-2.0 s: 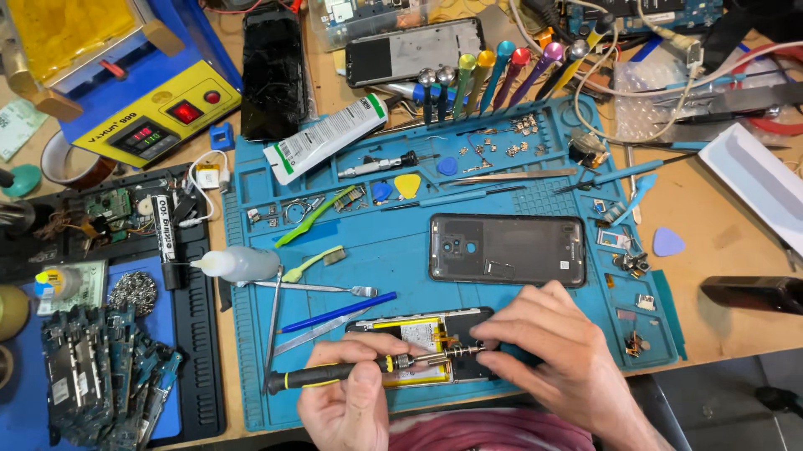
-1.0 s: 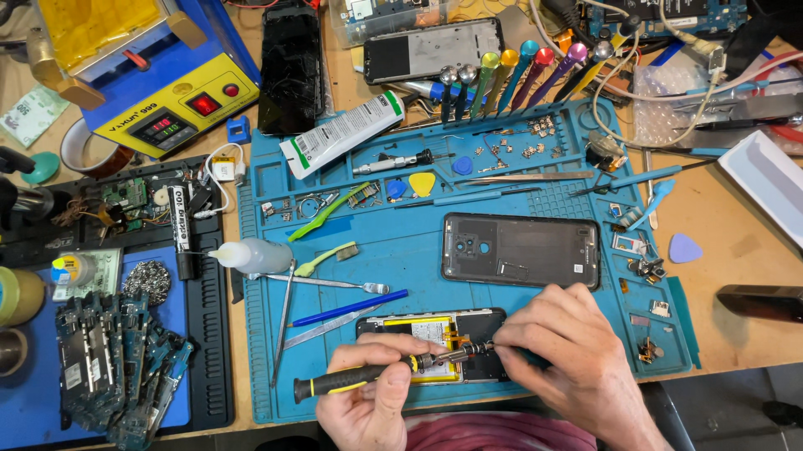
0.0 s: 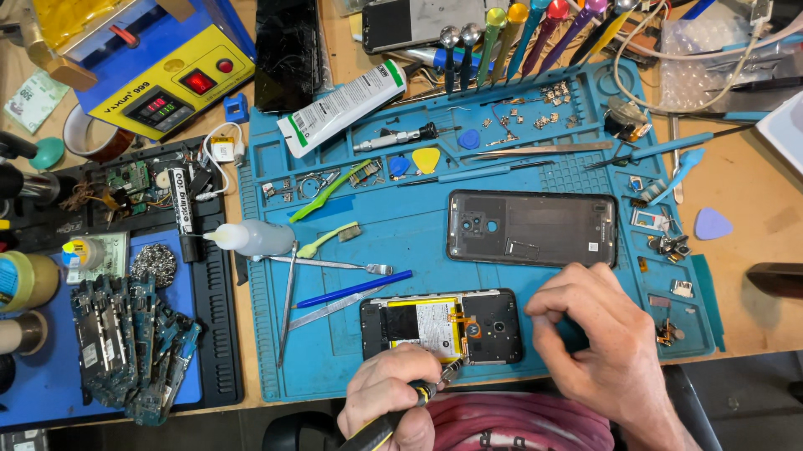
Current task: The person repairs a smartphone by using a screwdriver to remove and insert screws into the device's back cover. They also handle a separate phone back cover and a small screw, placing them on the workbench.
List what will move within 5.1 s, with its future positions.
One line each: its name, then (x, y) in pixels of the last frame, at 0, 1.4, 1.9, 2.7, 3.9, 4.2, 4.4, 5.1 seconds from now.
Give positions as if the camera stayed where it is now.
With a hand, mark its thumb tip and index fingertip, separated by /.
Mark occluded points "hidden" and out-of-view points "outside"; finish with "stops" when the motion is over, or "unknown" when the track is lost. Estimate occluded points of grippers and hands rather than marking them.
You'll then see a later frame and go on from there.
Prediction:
black and yellow screwdriver: (399, 411) hidden hidden hidden outside (373, 246) (425, 205) (478, 186)
gray phone back cover: (532, 229) (532, 229) (532, 229) (532, 229) (532, 229) (515, 231) (511, 226) (521, 249)
left hand: (417, 419)/(414, 412) (461, 423)/(485, 399) (474, 407)/(477, 397) (454, 405)/(463, 403) outside (357, 322)/(375, 279) (402, 266)/(417, 214) (450, 220)/(464, 198)
right hand: (545, 312)/(535, 327) outside/(459, 441) (445, 414)/(442, 421) (430, 428)/(482, 443) (574, 387)/(594, 283) (532, 297)/(558, 200) (521, 283)/(522, 236) (548, 284)/(546, 297)

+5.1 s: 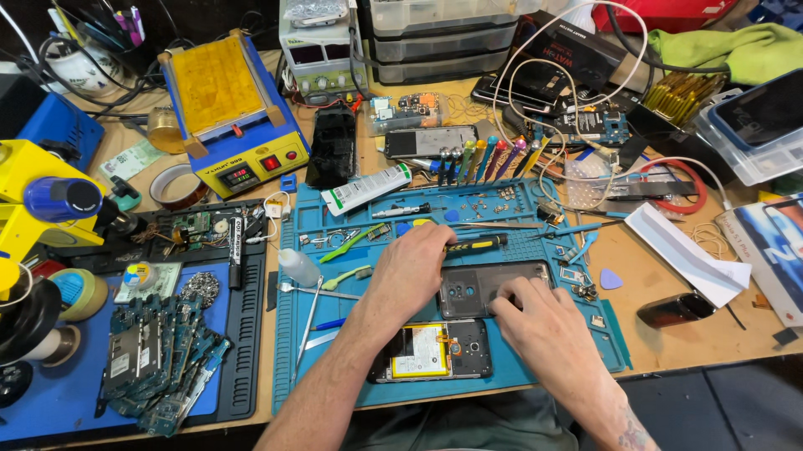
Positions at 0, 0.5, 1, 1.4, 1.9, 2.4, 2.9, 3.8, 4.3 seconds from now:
gray phone back cover: (492, 288) (491, 290) (479, 275) (487, 291) (492, 289) (544, 305) (531, 324) (527, 296) (526, 289)
SIM card tray: hidden hidden (436, 318) (341, 352) hidden hidden hidden (332, 372) (332, 372)
left hand: (442, 267)/(452, 252) (441, 268)/(452, 262) (432, 326)/(438, 316) (332, 355)/(341, 347) (348, 372)/(345, 354) (381, 385)/(386, 366) (402, 390)/(381, 353) (453, 398)/(447, 346) (462, 400)/(455, 362)
right hand: (511, 315)/(510, 324) (501, 313)/(507, 321) (458, 340)/(449, 328) (504, 342)/(505, 274) (504, 328)/(496, 273) (526, 355)/(565, 258) (550, 372)/(595, 306) (540, 345)/(591, 289) (536, 338)/(586, 286)

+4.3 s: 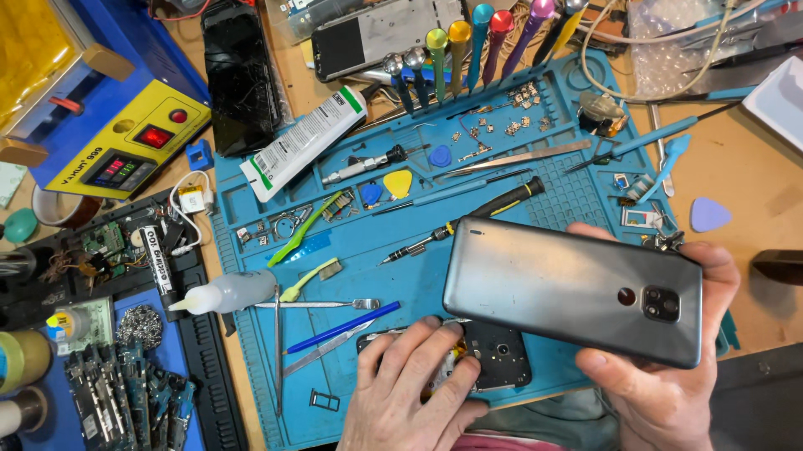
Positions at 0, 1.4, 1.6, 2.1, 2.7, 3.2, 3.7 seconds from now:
gray phone back cover: (572, 292) (630, 249) (574, 272) (534, 249) (500, 264) (486, 266) (484, 266)
short pale green toothbrush: (310, 278) (310, 278) (310, 278) (310, 278) (310, 278) (310, 274) (300, 312)
left hand: (490, 412)/(474, 372) (455, 403)/(446, 379) (401, 418)/(393, 401) (277, 401)/(287, 387) (290, 393)/(296, 380) (294, 356)/(296, 331) (289, 385)/(287, 360)
right hand: (593, 368)/(683, 265) (673, 318)/(778, 215) (620, 278)/(671, 202) (576, 241)/(616, 184) (519, 275)/(520, 237) (490, 278)/(481, 246) (499, 277)/(488, 244)

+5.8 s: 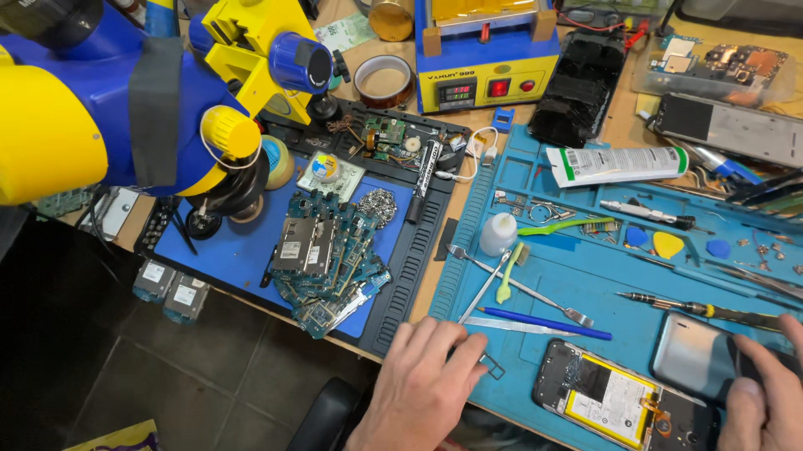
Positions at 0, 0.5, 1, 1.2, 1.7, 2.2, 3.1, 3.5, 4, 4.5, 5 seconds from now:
black and yellow screwdriver: (710, 312) (710, 312) (710, 312) (710, 312) (710, 312) (710, 312) (710, 312) (776, 309) (778, 316) (564, 396) (537, 294)
left hand: (485, 375)/(482, 352) (462, 365)/(484, 371) (478, 365)/(472, 364) (521, 359)/(512, 371) (540, 291)/(570, 283) (489, 318)/(481, 317) (644, 345)/(673, 339) (715, 312)/(713, 304) (715, 324)/(713, 324) (611, 387)/(596, 370) (547, 290)/(550, 275)

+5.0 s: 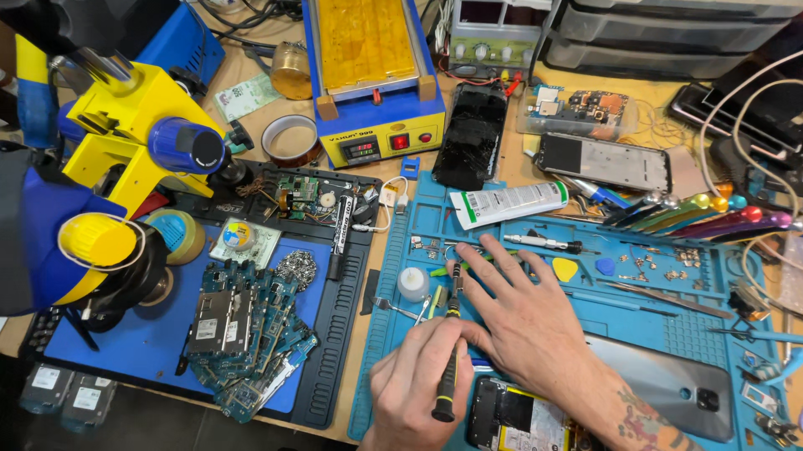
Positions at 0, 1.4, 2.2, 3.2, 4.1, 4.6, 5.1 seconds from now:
black and yellow screwdriver: (449, 351) (447, 320) (391, 364) (388, 373) (459, 414) (477, 427) (477, 430)
left hand: (458, 345)/(459, 330) (458, 329)/(448, 304) (383, 384)/(384, 360) (382, 389)/(384, 368) (450, 419)/(457, 406) (463, 434)/(466, 423) (460, 432)/(467, 428)
right hand: (450, 332)/(457, 277) (454, 315)/(461, 275) (480, 320)/(475, 300) (493, 261)/(481, 251) (573, 435)/(570, 418) (578, 439)/(575, 441) outside/(577, 450)

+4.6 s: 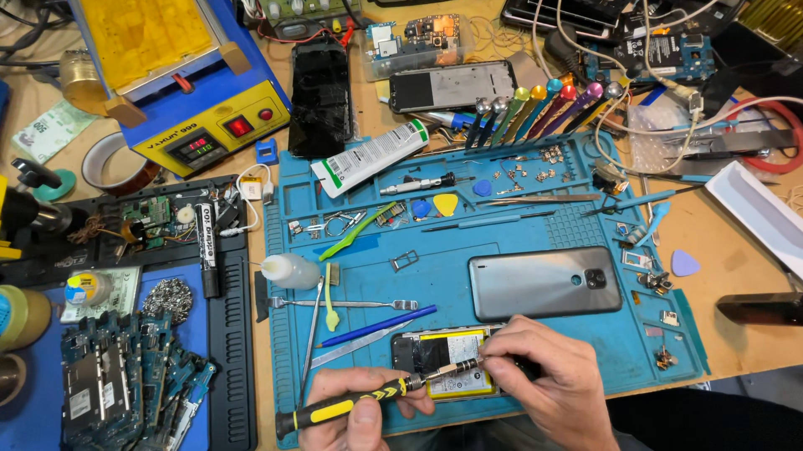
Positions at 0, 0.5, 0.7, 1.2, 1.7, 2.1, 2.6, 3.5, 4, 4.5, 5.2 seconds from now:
black and yellow screwdriver: (383, 392) (382, 396) (381, 395) (381, 399) (382, 385) (373, 393) (434, 409) (477, 417) hidden hidden hidden
left hand: (369, 405)/(378, 391) (364, 405)/(379, 396) (365, 404)/(380, 394) (366, 409)/(378, 397) (376, 393)/(378, 385) (375, 399)/(381, 385) (464, 416)/(444, 399) (522, 411)/(498, 391) (554, 405)/(555, 399) (560, 421)/(560, 406) (566, 423)/(542, 396)
right hand: (489, 363)/(489, 366) (491, 375)/(489, 374) (491, 376)/(491, 376) (488, 378)/(488, 378) (486, 382)/(489, 380) (536, 377)/(545, 357) (513, 396)/(512, 390) (529, 368)/(516, 355) outside/(557, 435) (589, 448)/(530, 415) (563, 424)/(528, 399)

